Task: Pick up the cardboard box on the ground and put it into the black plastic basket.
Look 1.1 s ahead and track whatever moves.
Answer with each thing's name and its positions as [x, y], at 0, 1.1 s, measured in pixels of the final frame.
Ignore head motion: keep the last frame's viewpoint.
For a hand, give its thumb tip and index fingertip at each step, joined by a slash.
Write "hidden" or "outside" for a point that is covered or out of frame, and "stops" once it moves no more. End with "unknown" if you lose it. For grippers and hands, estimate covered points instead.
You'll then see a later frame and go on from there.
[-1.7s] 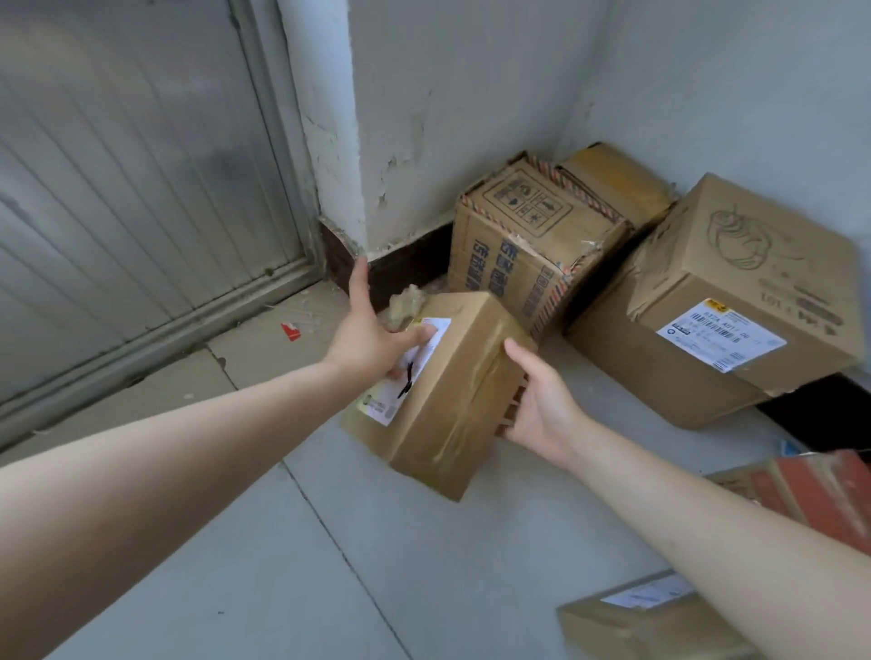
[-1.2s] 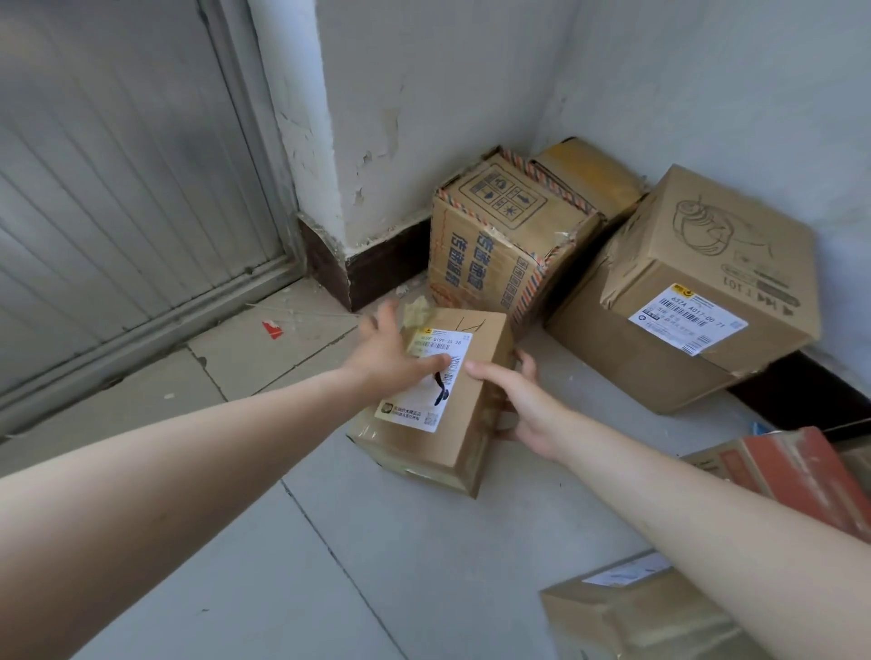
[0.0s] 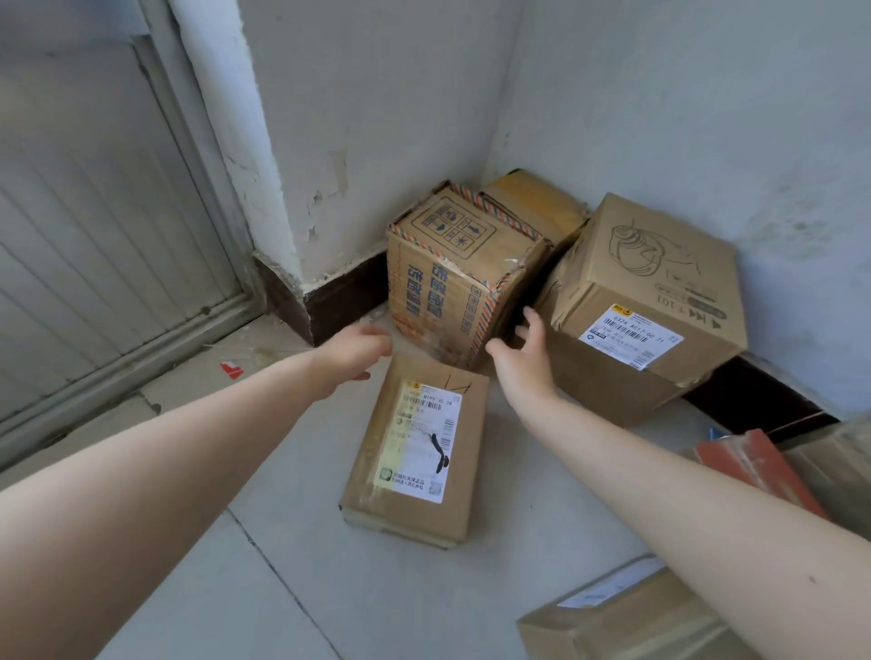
left hand: [388, 347]/[391, 333] [337, 223]/[384, 261]
right hand: [490, 341]/[522, 306] [545, 271]/[515, 288]

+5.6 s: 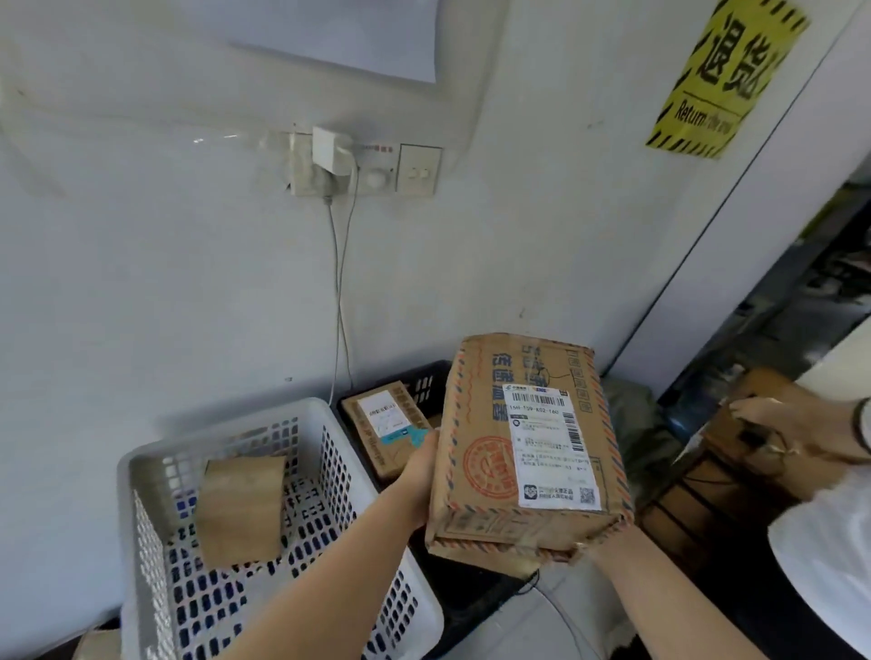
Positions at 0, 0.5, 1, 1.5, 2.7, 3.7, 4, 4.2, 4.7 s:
small brown box with scribbled label: hidden hidden [472, 462] hidden [452, 418] stops
cardboard box with striped edges: hidden hidden [464, 382] [490, 391] [476, 504] [455, 523] [457, 522] [459, 524] [468, 521]

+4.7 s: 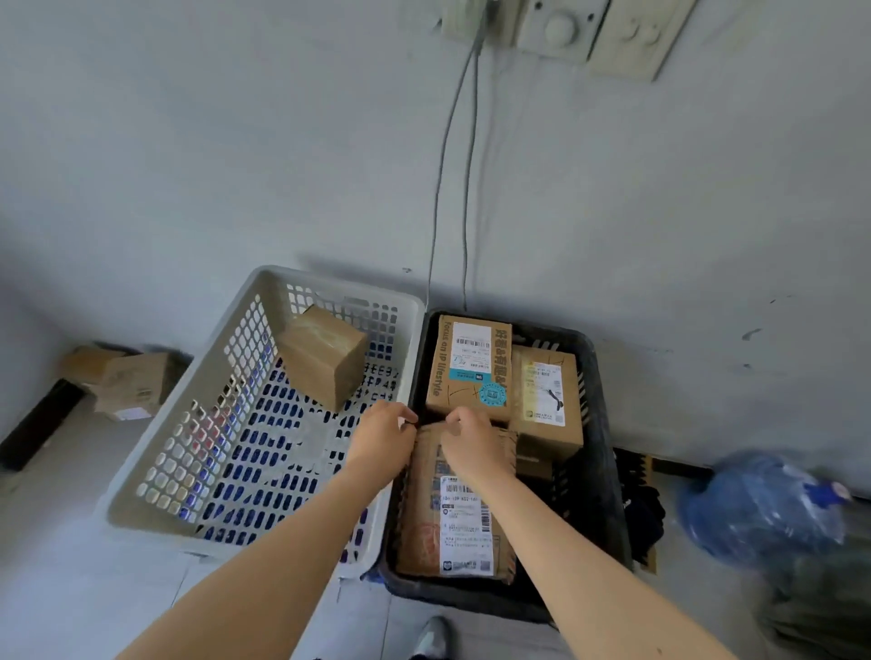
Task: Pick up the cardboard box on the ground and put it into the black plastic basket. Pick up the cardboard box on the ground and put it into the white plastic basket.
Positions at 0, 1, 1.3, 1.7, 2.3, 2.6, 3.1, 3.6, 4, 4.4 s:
flat plain brown box with white label: hidden [168, 496] [168, 496] [168, 496] [169, 495] [154, 464] [169, 473] [171, 476] [167, 466] [162, 472]
left hand: [405, 421]/[415, 418] outside outside [50, 456]/[64, 457] [156, 501]/[158, 512] [126, 467]/[138, 474] [136, 446]/[136, 454] [141, 451]/[139, 458] [125, 438]/[118, 457] [121, 456]/[122, 454]
right hand: [447, 427]/[444, 418] outside [33, 436]/[44, 431] [111, 445]/[118, 441] [160, 456]/[179, 456] [160, 428]/[168, 440] [182, 471]/[188, 481] [199, 461]/[197, 469] [191, 458]/[190, 461] [181, 467]/[179, 473]

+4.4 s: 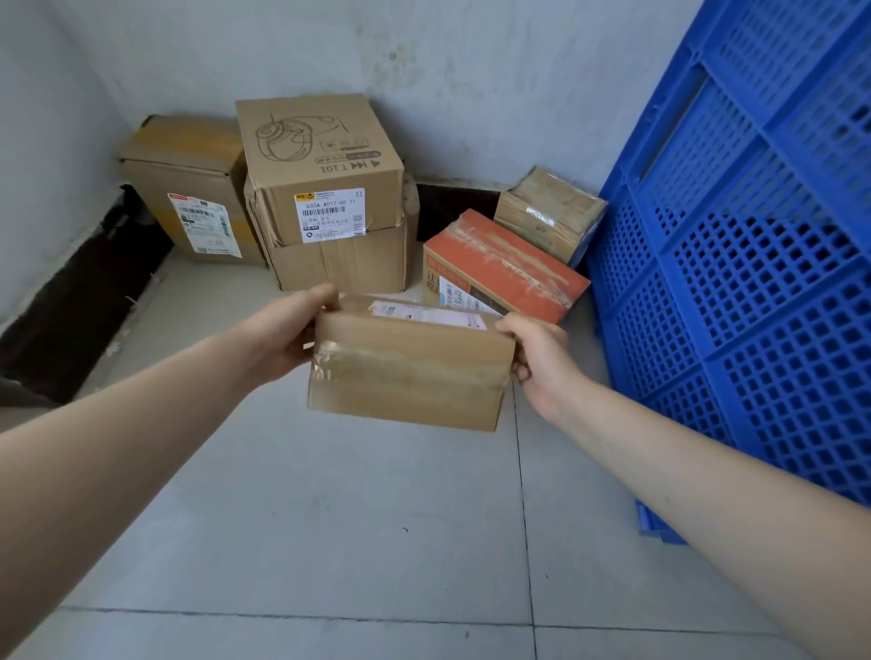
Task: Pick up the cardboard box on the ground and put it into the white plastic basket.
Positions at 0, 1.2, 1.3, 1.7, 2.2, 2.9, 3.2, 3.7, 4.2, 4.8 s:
flat plain brown box with white label: [412, 363] [403, 394] stops
orange and brown printed box: [504, 269] [519, 274] [514, 266] [494, 259] [474, 286] [478, 279] [476, 263] [455, 281] [406, 328] [405, 324]
left hand: [343, 310]/[341, 312] [455, 229]/[469, 213] [460, 212]/[465, 193] [392, 128]/[393, 162] [366, 198]/[380, 227] [386, 208]/[404, 206] [387, 191]/[389, 199] [361, 216]/[383, 230] [316, 241]/[328, 268] [286, 167]/[267, 168]
right hand: [497, 328]/[515, 334] [616, 271]/[592, 294] [632, 273]/[591, 286] [643, 235]/[582, 257] [614, 241]/[581, 245] [588, 254]/[583, 265] [573, 256]/[569, 255] [570, 293]/[562, 285] [532, 300]/[525, 299] [373, 169]/[384, 175]

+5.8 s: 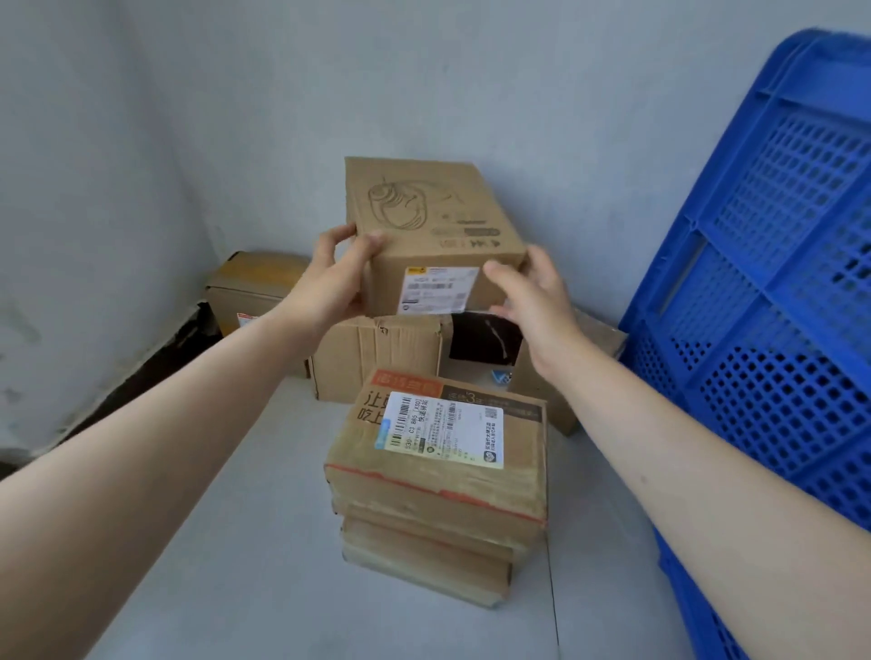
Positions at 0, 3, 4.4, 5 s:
cardboard box with headphone drawing: [429, 231] [453, 227] stops
left hand: [377, 230]/[363, 230] outside unknown
right hand: [488, 263]/[493, 249] outside unknown

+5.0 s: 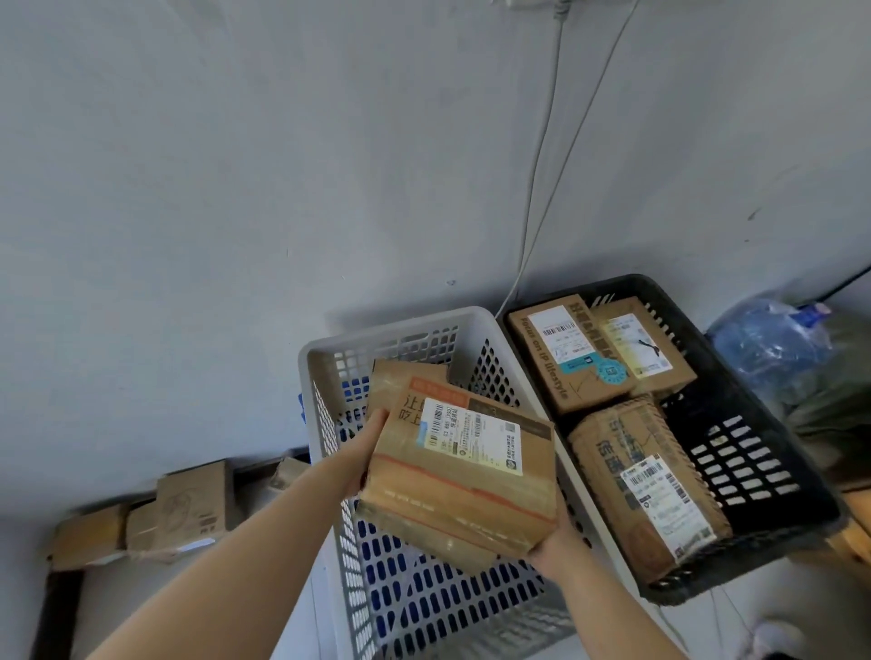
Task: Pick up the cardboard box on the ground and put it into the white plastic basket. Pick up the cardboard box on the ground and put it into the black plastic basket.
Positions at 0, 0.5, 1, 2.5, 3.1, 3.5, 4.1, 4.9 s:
orange and brown printed box: [463, 460] [454, 462] [438, 467] hidden hidden hidden hidden hidden
cardboard box with headphone drawing: [191, 506] [191, 506] [191, 506] [184, 506] [209, 605] [209, 595] stops
large crumpled cardboard box: [144, 531] [144, 531] [144, 531] [144, 531] [144, 531] [144, 531] [172, 528] [175, 544]
left hand: [391, 402]/[412, 436] [389, 388]/[408, 417] [343, 371]/[354, 371] [144, 545]/[150, 541] [180, 607]/[188, 602] [133, 593]/[144, 583] [143, 556]/[136, 541] [137, 534]/[148, 528]
right hand: [527, 465]/[495, 471] [543, 436]/[495, 447] [457, 382]/[462, 363] [205, 510]/[228, 493] [236, 580]/[243, 596] [254, 527]/[252, 535] [220, 496]/[225, 490] [224, 513]/[220, 509]

